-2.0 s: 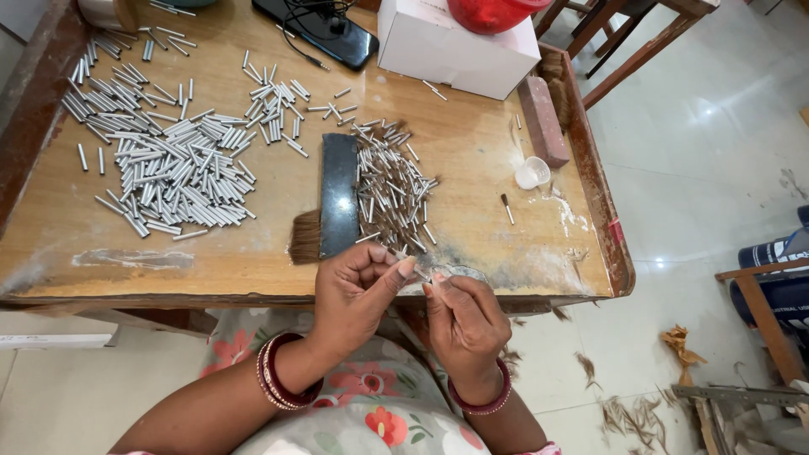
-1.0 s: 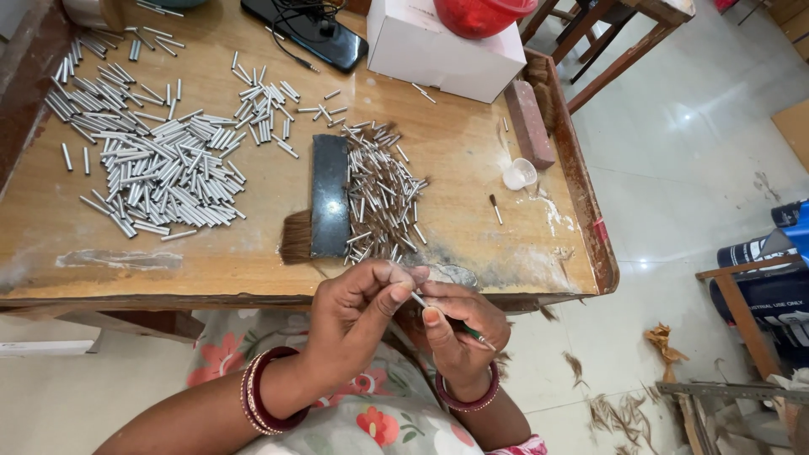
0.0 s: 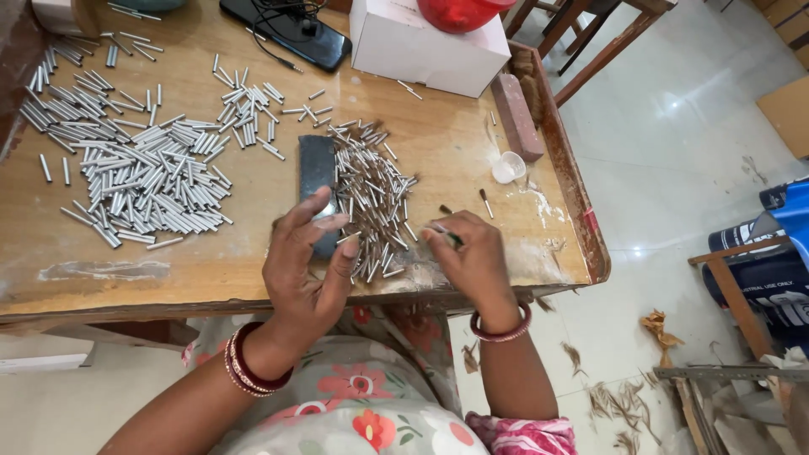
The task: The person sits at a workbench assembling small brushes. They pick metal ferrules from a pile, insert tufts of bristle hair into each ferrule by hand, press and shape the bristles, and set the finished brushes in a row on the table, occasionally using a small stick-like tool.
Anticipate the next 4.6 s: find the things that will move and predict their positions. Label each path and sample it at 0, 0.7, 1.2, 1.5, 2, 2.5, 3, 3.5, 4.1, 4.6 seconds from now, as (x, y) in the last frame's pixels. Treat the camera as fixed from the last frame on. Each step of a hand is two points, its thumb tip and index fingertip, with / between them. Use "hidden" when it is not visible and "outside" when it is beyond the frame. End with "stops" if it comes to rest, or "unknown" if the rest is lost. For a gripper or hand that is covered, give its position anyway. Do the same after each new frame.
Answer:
green-handled stick tool: (450, 236) (438, 213) (406, 266) (416, 279) (472, 329) (463, 354) (425, 203) (433, 272) (406, 273) (423, 295)
metal ferrule with brown bristles: hidden (398, 249) (370, 245) (360, 239) (406, 289) (397, 291) (419, 249) (439, 213) stops
metal ferrule with brown bristles: hidden hidden hidden hidden hidden hidden hidden (402, 255) (371, 248) (392, 273)
left hand: (352, 242)/(340, 217) (389, 260)/(386, 247) (357, 239)/(359, 240) (364, 248)/(362, 247) (384, 277)/(390, 280) (406, 300)/(405, 296) (355, 239)/(344, 221) (382, 273)/(391, 254) (361, 242)/(365, 249) (389, 282)/(379, 287)
right hand: (431, 231)/(436, 225) (433, 241)/(434, 222) (418, 276)/(424, 267) (414, 281)/(423, 267) (415, 303)/(421, 291) (414, 314)/(421, 307) (420, 208)/(427, 205) (408, 261)/(416, 255) (418, 282)/(423, 267) (410, 297)/(418, 280)

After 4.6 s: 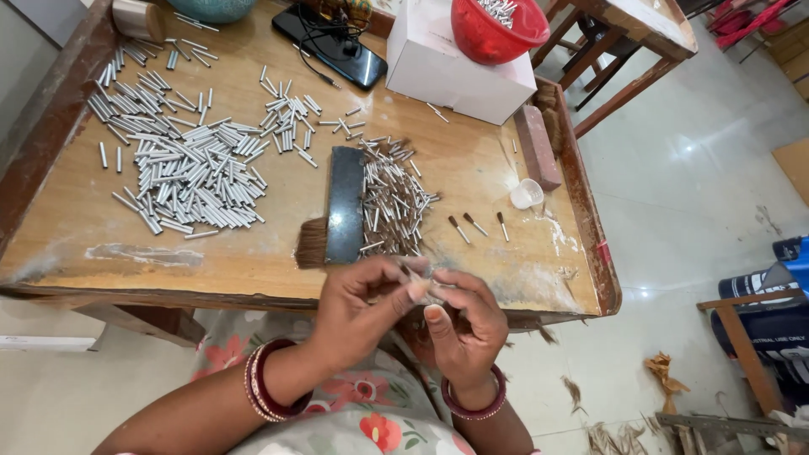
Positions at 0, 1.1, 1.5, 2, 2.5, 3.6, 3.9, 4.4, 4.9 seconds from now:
green-handled stick tool: (442, 302) (497, 256) (491, 213) (447, 209) (443, 218) (432, 262) (431, 267) (482, 332) (467, 360)
metal ferrule with brown bristles: (459, 229) (459, 229) (481, 212) (484, 214) stops
metal ferrule with brown bristles: (416, 278) (480, 239) hidden hidden hidden (486, 220) stops
metal ferrule with brown bristles: hidden hidden hidden hidden hidden (406, 240) (405, 243) (433, 297) (428, 288)
left hand: (412, 286)/(401, 291) (384, 247)/(374, 219) (354, 230)/(342, 213) (352, 229)/(341, 212) (394, 243)/(392, 224) (392, 229)/(396, 228) (402, 244)/(401, 248) (425, 292)/(424, 289) (434, 301)/(430, 301)
right hand: (430, 303)/(439, 288) (481, 252)/(488, 250) (484, 226)/(495, 229) (443, 226)/(449, 220) (442, 230)/(451, 220) (442, 272)/(449, 257) (441, 277)/(449, 262) (441, 308)/(447, 298) (439, 316)/(446, 308)

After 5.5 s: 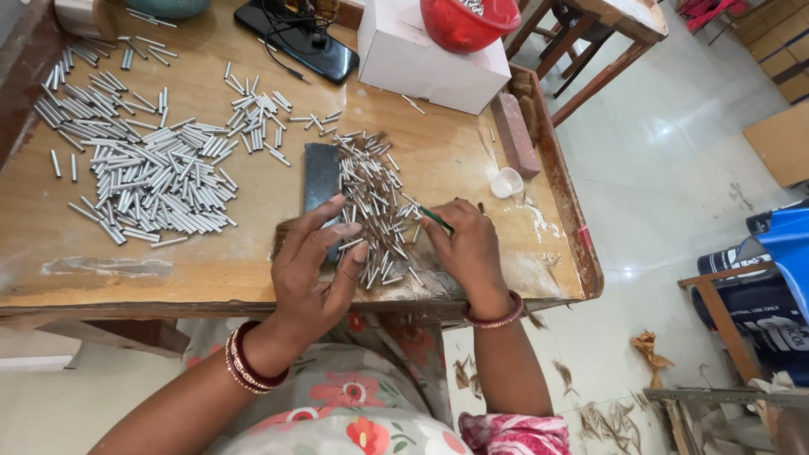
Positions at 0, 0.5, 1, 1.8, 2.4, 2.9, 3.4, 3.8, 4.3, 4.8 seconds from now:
green-handled stick tool: (434, 219) (454, 259) (433, 269) (415, 285) (463, 336) (476, 251) (442, 205) (429, 235) (409, 282) (419, 293)
metal ferrule with brown bristles: (423, 250) (442, 219) stops
metal ferrule with brown bristles: hidden (415, 253) (382, 248) (377, 261) (409, 295) (455, 229) (449, 224) (443, 219) stops
metal ferrule with brown bristles: hidden hidden hidden hidden hidden hidden (428, 207) (399, 279) (372, 256) (356, 251)
left hand: (359, 244)/(351, 224) (393, 264)/(396, 250) (385, 264)/(385, 255) (378, 266)/(380, 267) (391, 290)/(398, 281) (383, 266)/(366, 229) (361, 250)/(355, 231) (393, 278)/(400, 278) (361, 252)/(364, 253) (369, 263)/(369, 266)
right hand: (428, 220)/(433, 214) (422, 252)/(430, 248) (430, 283)/(436, 246) (412, 296)/(424, 277) (415, 313)/(420, 299) (456, 244)/(462, 240) (431, 216)/(437, 211) (403, 295)/(411, 286) (417, 290)/(423, 276) (413, 293)/(424, 280)

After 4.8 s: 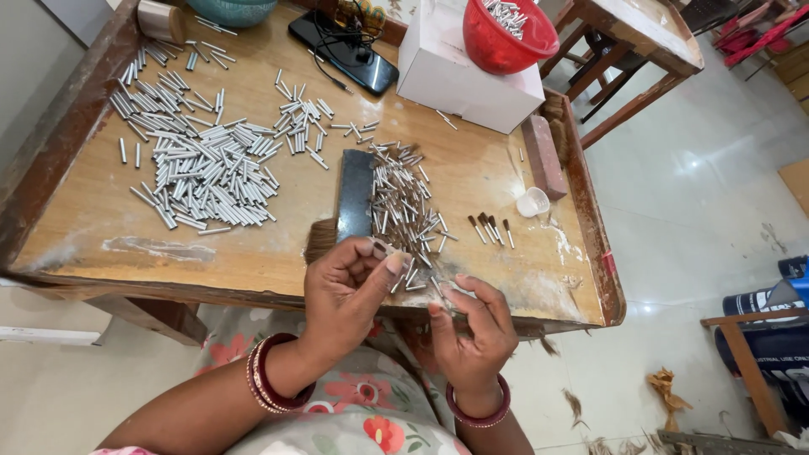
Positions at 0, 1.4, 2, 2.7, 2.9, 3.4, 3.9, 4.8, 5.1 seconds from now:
green-handled stick tool: (444, 298) (457, 233) (455, 295) (429, 287) (440, 296) (486, 347) (477, 379) (481, 269) (465, 296)
metal ferrule with brown bristles: (387, 252) hidden (472, 229) stops
metal ferrule with brown bristles: hidden hidden (418, 260) (408, 266) (402, 263) (432, 310) (430, 300) (461, 240) (461, 240)
metal ferrule with brown bristles: hidden hidden hidden hidden hidden hidden hidden (442, 259) (432, 272)
left hand: (398, 264)/(398, 267) (387, 247)/(379, 229) (410, 279)/(412, 274) (401, 264)/(404, 271) (405, 271)/(413, 275) (417, 298)/(423, 302) (432, 311)/(424, 319) (412, 271)/(413, 255) (417, 290)/(423, 274)
right hand: (437, 298)/(449, 286) (456, 240)/(460, 234) (445, 304)/(450, 272) (437, 295)/(444, 284) (434, 303)/(446, 291) (445, 326)/(448, 317) (440, 332)/(444, 324) (453, 265)/(459, 260) (439, 295)/(451, 270)

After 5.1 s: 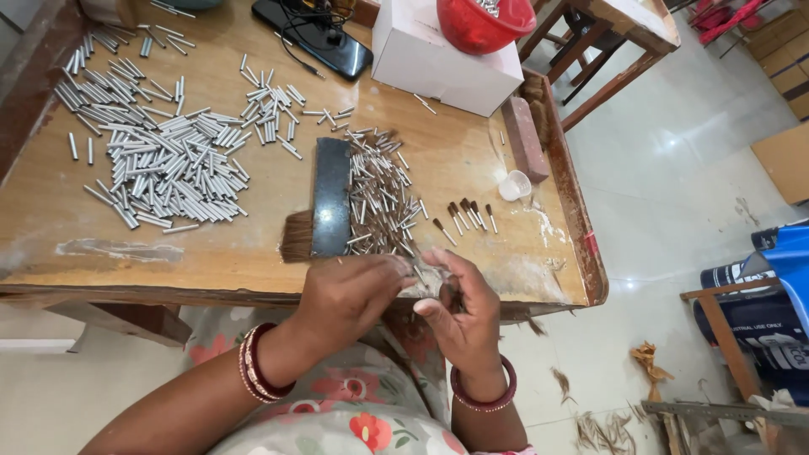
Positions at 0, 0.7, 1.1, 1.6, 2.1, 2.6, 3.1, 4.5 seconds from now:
green-handled stick tool: (449, 291) (413, 283) (432, 305) (459, 335) (452, 355) (476, 234) (439, 209) (418, 293)
metal ferrule with brown bristles: (415, 268) (383, 260) (375, 267) (412, 307) (409, 297) (461, 226) hidden (464, 217)
left hand: (400, 287)/(405, 271) (385, 262)/(380, 270) (389, 283)/(385, 281) (399, 291)/(405, 294) (414, 309)/(402, 310) (352, 240)/(340, 224) (349, 240)/(341, 224) (378, 263)/(375, 268)
right hand: (422, 291)/(434, 265) (421, 289)/(426, 278) (411, 312)/(420, 292) (423, 322)/(429, 312) (416, 335)/(422, 323) (457, 237)/(473, 222) (433, 216)/(441, 211) (410, 292)/(421, 282)

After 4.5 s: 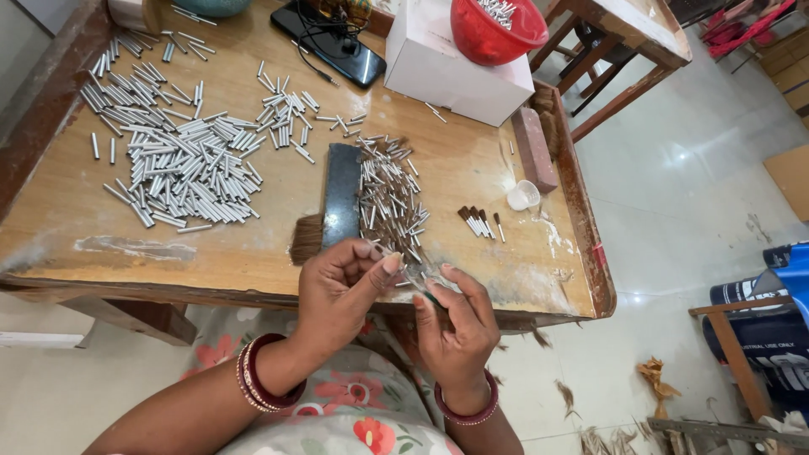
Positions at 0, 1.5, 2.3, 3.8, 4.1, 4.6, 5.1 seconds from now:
green-handled stick tool: (430, 294) (451, 284) hidden (477, 349) (461, 364) (457, 263) (469, 247)
metal ferrule with brown bristles: (391, 257) (471, 224) stops
metal ferrule with brown bristles: hidden (432, 273) (418, 290) (421, 310) (419, 302) (459, 223) (459, 223)
left hand: (391, 263)/(388, 268) (382, 252)/(373, 234) (413, 288)/(417, 291) (404, 294)/(411, 299) (421, 311)/(415, 315) (369, 241)/(357, 221) (381, 244)/(377, 225)
right hand: (421, 293)/(433, 283) (438, 283)/(444, 278) (426, 301)/(437, 297) (430, 326)/(435, 316) (428, 329)/(436, 320) (440, 253)/(446, 244) (445, 245)/(453, 237)

